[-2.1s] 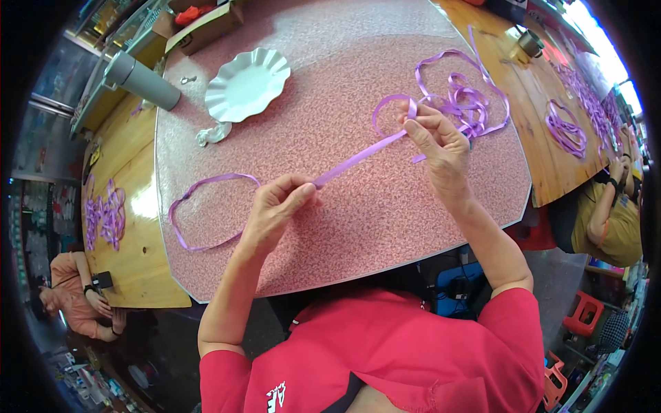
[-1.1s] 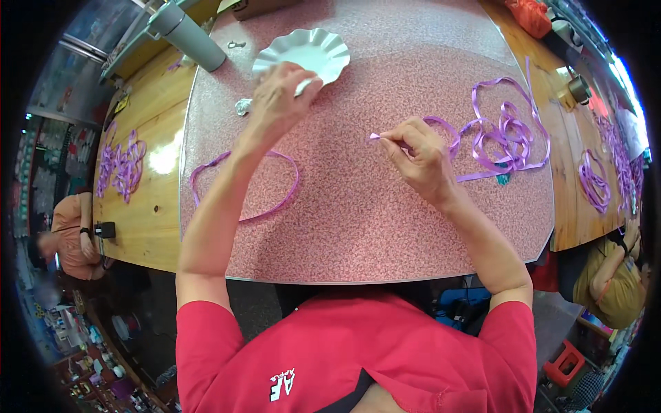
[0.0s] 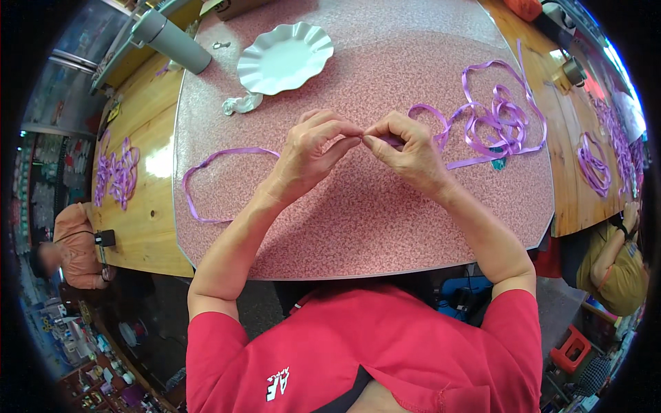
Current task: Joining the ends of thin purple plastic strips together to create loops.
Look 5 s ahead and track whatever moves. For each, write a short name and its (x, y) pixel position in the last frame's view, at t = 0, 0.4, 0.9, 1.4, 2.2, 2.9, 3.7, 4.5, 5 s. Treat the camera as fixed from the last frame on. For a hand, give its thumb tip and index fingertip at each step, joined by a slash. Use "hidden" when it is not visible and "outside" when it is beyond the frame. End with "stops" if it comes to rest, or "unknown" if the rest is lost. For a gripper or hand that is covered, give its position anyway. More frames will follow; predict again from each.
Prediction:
thin purple strip: (423, 108) (420, 110) (406, 126) (410, 117) (411, 111) (409, 106) (409, 109) (410, 114) (411, 116)
left hand: (356, 144)/(357, 133) (346, 147)/(344, 142) (316, 144)/(326, 143) (356, 151)/(355, 144) (344, 136)/(350, 134) (350, 149)/(350, 138) (349, 142)/(353, 141) (353, 150)/(356, 142) (357, 149)/(349, 139)
right hand: (368, 139)/(370, 137) (361, 149)/(360, 141) (369, 137)/(367, 135) (372, 128)/(367, 144) (370, 138)/(366, 136) (364, 154)/(363, 144) (365, 149)/(357, 138) (368, 140)/(363, 142) (369, 138)/(365, 146)

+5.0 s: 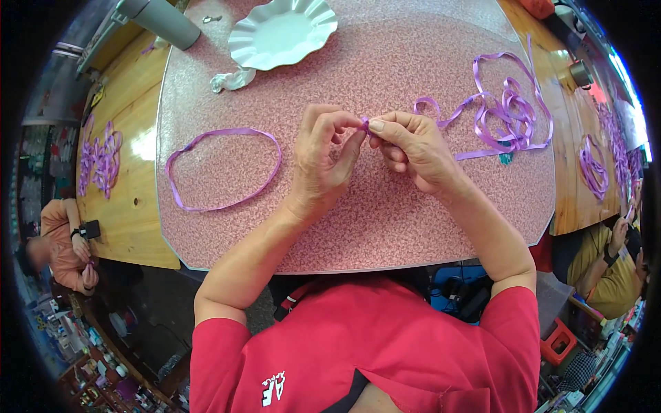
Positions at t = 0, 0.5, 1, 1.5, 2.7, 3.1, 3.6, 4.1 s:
left hand: (361, 133)/(354, 121) (357, 136)/(358, 126) (361, 142)/(354, 136) (356, 142)/(352, 134) (361, 139)/(356, 133) (357, 139)/(355, 132) (360, 133)/(355, 120) (358, 156)/(353, 149)
right hand: (376, 122)/(370, 130) (373, 125)/(366, 131) (369, 129)/(364, 129) (372, 138)/(367, 134) (371, 133)/(368, 135) (375, 137)/(375, 128) (379, 134)/(378, 129) (378, 149)/(383, 148)

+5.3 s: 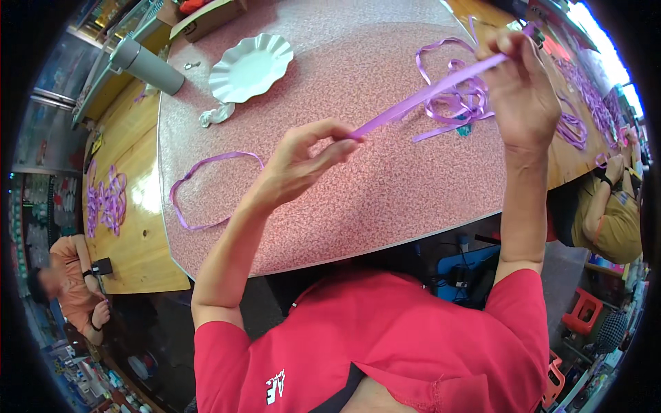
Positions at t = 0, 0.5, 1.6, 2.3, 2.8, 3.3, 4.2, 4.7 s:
thin purple strip: (444, 85) (407, 121) (407, 149) (401, 114) (400, 112) (405, 108) (414, 106) (412, 105)
left hand: (356, 149)/(361, 142) (255, 170)/(258, 164) (302, 174)/(304, 178) (313, 158)/(315, 155) (311, 154)/(318, 147) (319, 158)/(319, 151) (275, 94)/(249, 84) (328, 153)/(325, 128)
right hand: (531, 57)/(510, 40) (525, 102)/(518, 97) (480, 122)/(477, 129) (328, 162)/(322, 150) (330, 155)/(328, 147) (333, 152)/(333, 147) (338, 138)/(342, 138) (340, 137)/(341, 136)

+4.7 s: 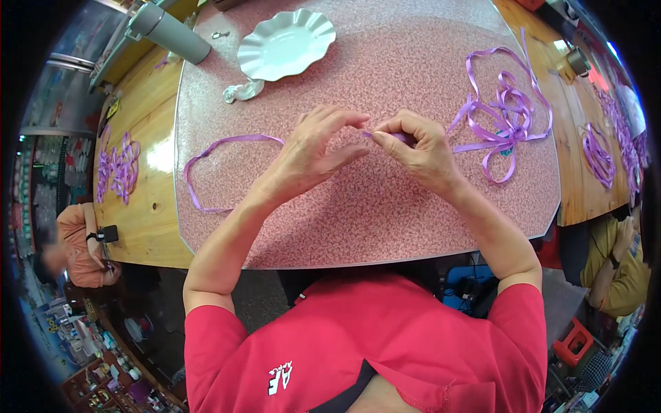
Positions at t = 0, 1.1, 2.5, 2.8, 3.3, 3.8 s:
thin purple strip: (461, 116) (460, 125) (452, 119) (453, 118) (450, 105) (449, 107)
left hand: (363, 152)/(363, 124) (340, 154)/(344, 149) (370, 156)/(377, 147) (375, 147)/(370, 137) (366, 128)/(365, 128) (364, 134)/(368, 126)
right hand: (378, 137)/(379, 135) (376, 140)/(375, 139) (370, 136)/(372, 153) (382, 130)/(377, 131) stops

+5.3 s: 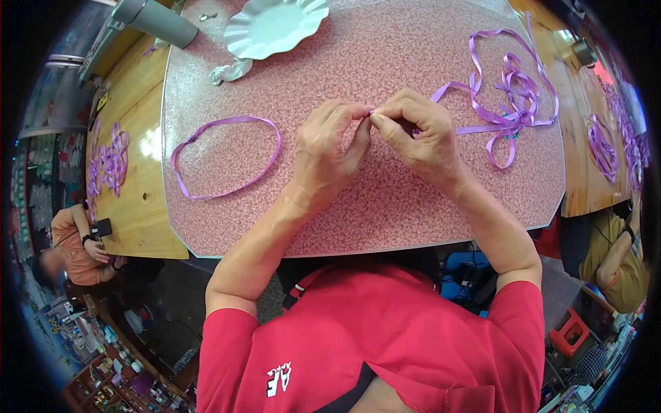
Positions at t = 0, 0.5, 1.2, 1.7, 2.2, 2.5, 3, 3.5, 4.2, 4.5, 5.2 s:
thin purple strip: (446, 88) (454, 101) (446, 96) (443, 94) (445, 88) stops
left hand: (366, 122)/(367, 112) (367, 116)/(362, 110) (360, 118)/(356, 111) (360, 117)/(357, 112) (354, 118)/(355, 111) (356, 118)/(351, 106) (357, 119)/(353, 112) (357, 122)/(353, 117) (361, 120)/(356, 113) stops

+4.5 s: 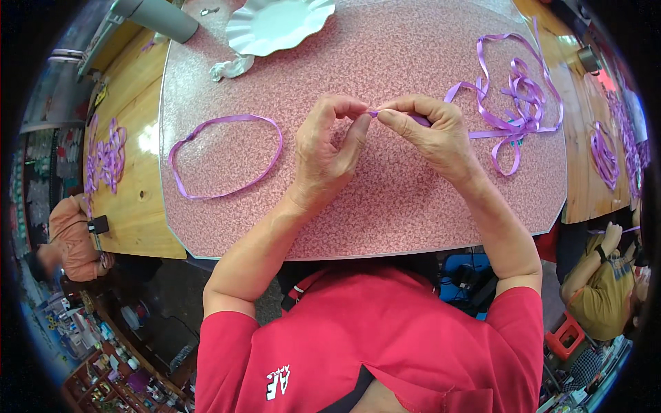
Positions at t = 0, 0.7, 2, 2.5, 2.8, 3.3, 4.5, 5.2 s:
thin purple strip: (455, 88) (454, 89) (420, 128) (399, 130) (443, 157) (402, 175) (438, 149) (437, 150)
left hand: (366, 118)/(361, 108) (366, 122)/(360, 110) (234, 191)/(232, 170) (339, 166)/(336, 156) (348, 178)/(348, 171) (285, 183)/(282, 184) (435, 196)/(451, 187) (450, 158)/(474, 161)
right hand: (384, 118)/(380, 111) (383, 119)/(380, 114) (510, 127)/(511, 119) (448, 150)/(448, 137) (362, 183)/(350, 164) (415, 186)/(416, 177) (483, 173)/(485, 153) (460, 180)/(468, 157)

